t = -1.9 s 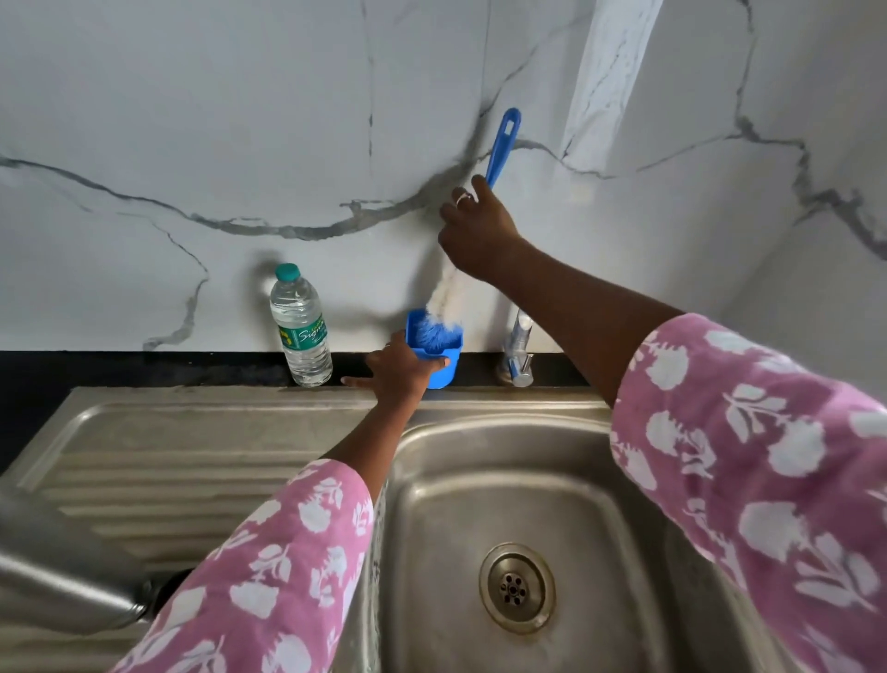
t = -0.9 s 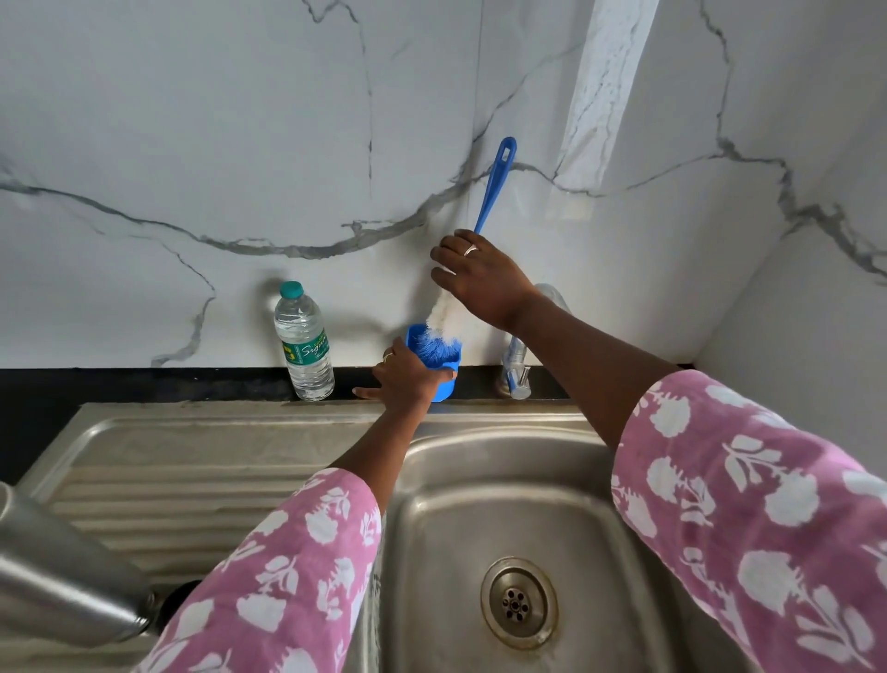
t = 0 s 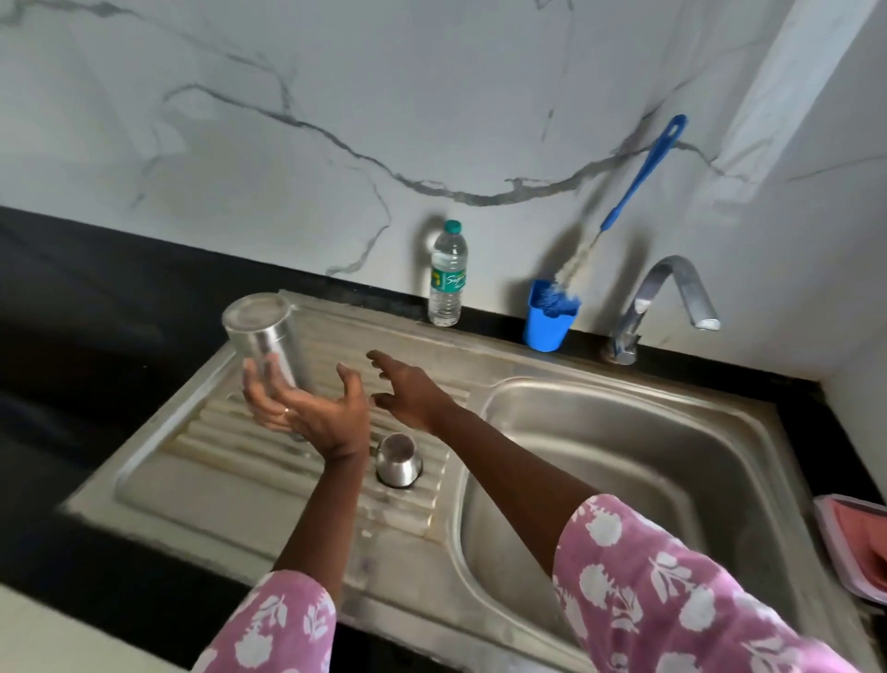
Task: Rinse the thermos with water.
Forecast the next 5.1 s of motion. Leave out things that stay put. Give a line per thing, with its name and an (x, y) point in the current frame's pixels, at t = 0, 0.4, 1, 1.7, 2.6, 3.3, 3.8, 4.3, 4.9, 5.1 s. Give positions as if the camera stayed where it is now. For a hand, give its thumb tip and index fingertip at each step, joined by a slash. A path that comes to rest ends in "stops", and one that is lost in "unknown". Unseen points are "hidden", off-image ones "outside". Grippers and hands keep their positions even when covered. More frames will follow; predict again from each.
steel thermos: (274, 355) (275, 361) (425, 307) (626, 442) (629, 461) (627, 458) (628, 455) (638, 447) (635, 441) (645, 454)
left hand: (339, 367)/(270, 353) (309, 357)/(238, 344) (458, 309)/(394, 288) (642, 433)/(605, 405) (657, 453)/(618, 422) (655, 448)/(620, 400) (668, 428)/(628, 386) (643, 385)/(634, 390) (636, 394)/(642, 414) (638, 392)/(653, 410)
right hand: (377, 401)/(372, 352) (320, 403)/(309, 364) (463, 360)/(454, 307) (633, 346)/(637, 340) (623, 368)/(612, 365) (643, 401)/(631, 382) (636, 414)/(621, 391) (641, 415)/(633, 400) (642, 453)/(646, 415) (640, 417)/(639, 385)

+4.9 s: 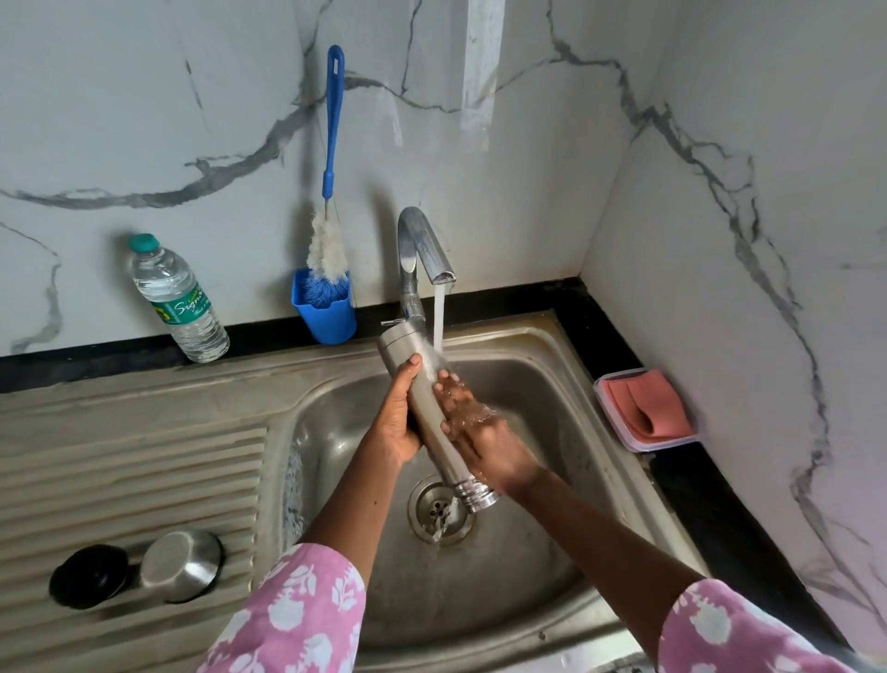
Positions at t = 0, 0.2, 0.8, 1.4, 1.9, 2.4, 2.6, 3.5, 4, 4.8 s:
steel thermos: (434, 413) (445, 422) (448, 430) (437, 421) (435, 414) (441, 415) (435, 417) (454, 426) (453, 429) (445, 408)
left hand: (425, 361)/(444, 374) (425, 360)/(451, 367) (446, 374)/(449, 375) (421, 368)/(426, 373) (439, 364)/(421, 359) (424, 359)/(420, 356) (414, 359)/(408, 360) (434, 357)/(449, 364) (441, 371)/(447, 371) (413, 314)/(436, 316)
right hand: (444, 421)/(439, 379) (431, 387)/(425, 352) (448, 387)/(443, 396) (440, 385)/(441, 399) (465, 410)/(464, 442) (455, 384)/(443, 396) (468, 402)/(458, 439) (441, 354)/(435, 350) (451, 359)/(445, 371) (428, 424)/(459, 352)

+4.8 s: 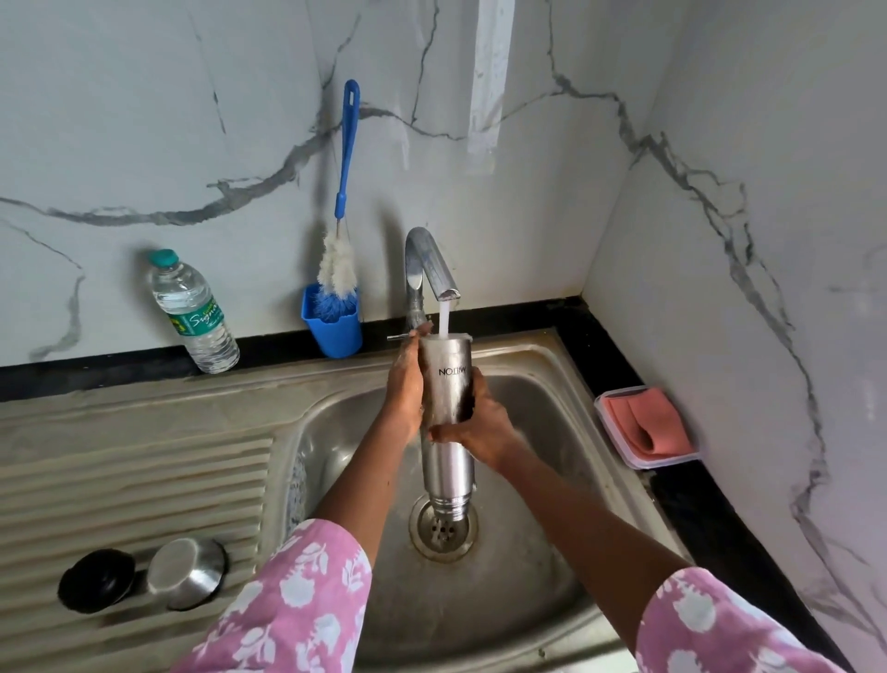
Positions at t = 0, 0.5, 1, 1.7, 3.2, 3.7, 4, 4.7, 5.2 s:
steel thermos: (448, 422) (458, 389) (453, 445) (442, 431) (434, 408) (373, 391) (224, 384) outside outside
left hand: (418, 329)/(440, 332) (427, 424)/(447, 425) (453, 367)/(443, 375) (450, 395)/(420, 378) (460, 393)/(417, 361) (406, 393)/(354, 339) (235, 416)/(207, 354) outside outside
right hand: (431, 436)/(462, 367) (434, 405)/(466, 349) (436, 463)/(453, 398) (470, 432)/(462, 436) (463, 373)/(436, 341) (365, 430)/(379, 360) (212, 438)/(233, 362) outside outside

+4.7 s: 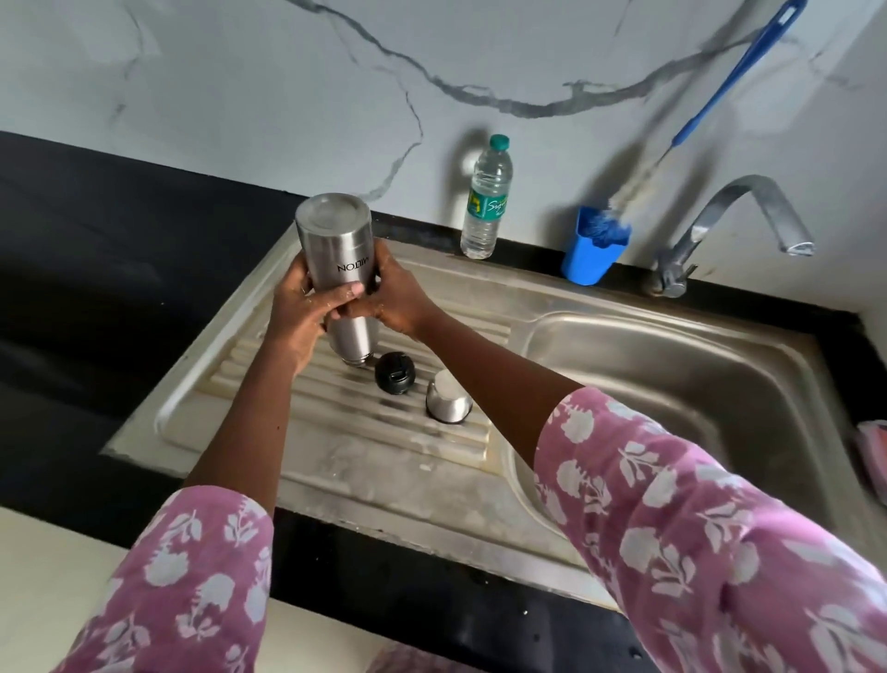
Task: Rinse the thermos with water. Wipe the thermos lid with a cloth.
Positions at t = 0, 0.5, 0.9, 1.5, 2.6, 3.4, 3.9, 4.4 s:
steel thermos: (344, 280) (330, 289) (334, 283) (333, 280) (322, 287) stops
left hand: (363, 292)/(344, 251) (347, 301)/(327, 263) (351, 296)/(329, 257) (352, 291)/(326, 255) (340, 311)/(309, 295) (750, 391)/(752, 355) (865, 461)/(844, 450) (875, 460)/(865, 459)
right hand: (338, 318)/(357, 257) (325, 328)/(343, 268) (330, 322)/(345, 261) (330, 322)/(343, 255) (405, 307)/(414, 287) (792, 384)/(785, 372) outside outside

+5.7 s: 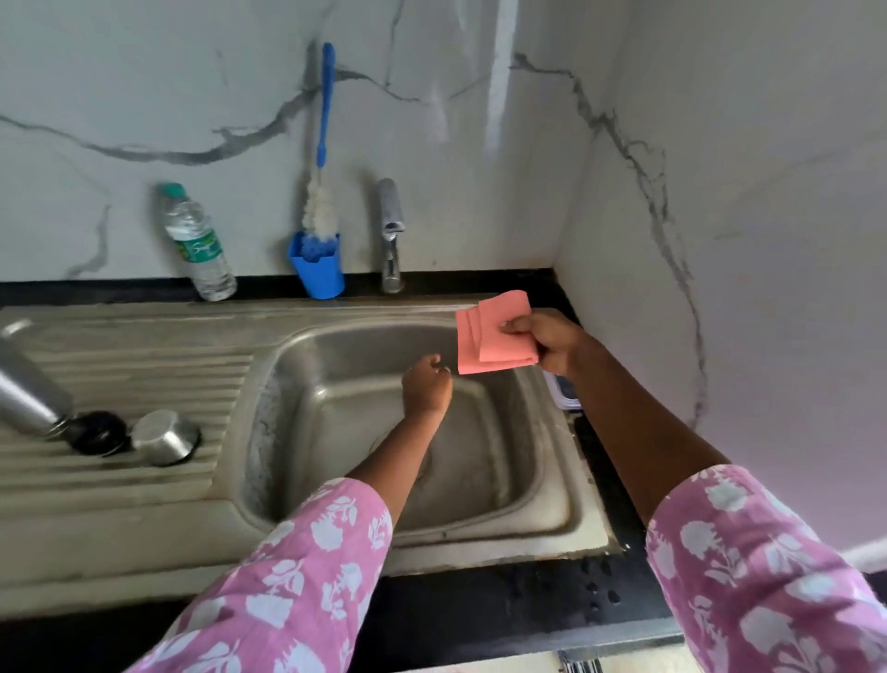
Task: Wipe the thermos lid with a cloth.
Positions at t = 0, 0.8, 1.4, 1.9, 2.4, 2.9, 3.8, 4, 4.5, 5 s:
steel thermos cup lid: (165, 437) (157, 437) (275, 368) (370, 389) (381, 376) (393, 372) (376, 373) (376, 369) (377, 364) (379, 355)
pink cloth: (495, 333) (376, 370) (392, 365) (379, 365) (394, 355) (413, 347) (390, 350) (393, 347) (400, 338) (411, 332)
left hand: (444, 371)/(454, 368) (194, 423)/(111, 448) (301, 348)/(277, 349) (352, 387)/(353, 376) (359, 375)/(365, 365) (371, 374)/(384, 363) (351, 376)/(363, 354) (353, 373)/(367, 352) (354, 365)/(373, 345) (356, 376)/(375, 364)
right hand: (500, 334)/(495, 321) (362, 368)/(358, 353) (372, 355)/(374, 341) (383, 365)/(354, 336) (388, 347)/(367, 329) (412, 355)/(381, 339) (395, 374)/(364, 347) (392, 361)/(361, 336) (386, 351)/(373, 321) (413, 341)/(379, 323)

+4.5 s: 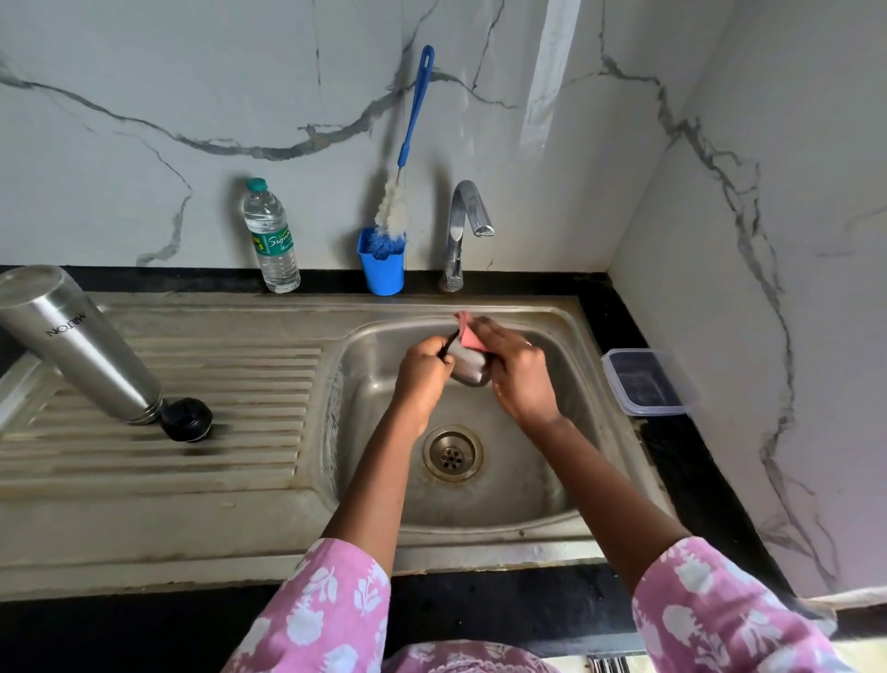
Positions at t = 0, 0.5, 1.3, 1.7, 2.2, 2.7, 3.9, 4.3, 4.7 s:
left hand: (447, 362)/(467, 344) (449, 373)/(470, 363) (459, 363)/(477, 353) (451, 363)/(470, 353) (456, 362)/(473, 342) (454, 375)/(478, 354) (456, 356)/(475, 342) (463, 348)/(479, 344) (462, 363)/(477, 359)
right hand: (487, 352)/(471, 321) (507, 343)/(470, 323) (500, 346)/(467, 324) (503, 345)/(465, 328) (500, 344)/(464, 321) (493, 351)/(466, 331) (502, 352)/(467, 324) (505, 346)/(472, 321) (509, 339)/(475, 324)

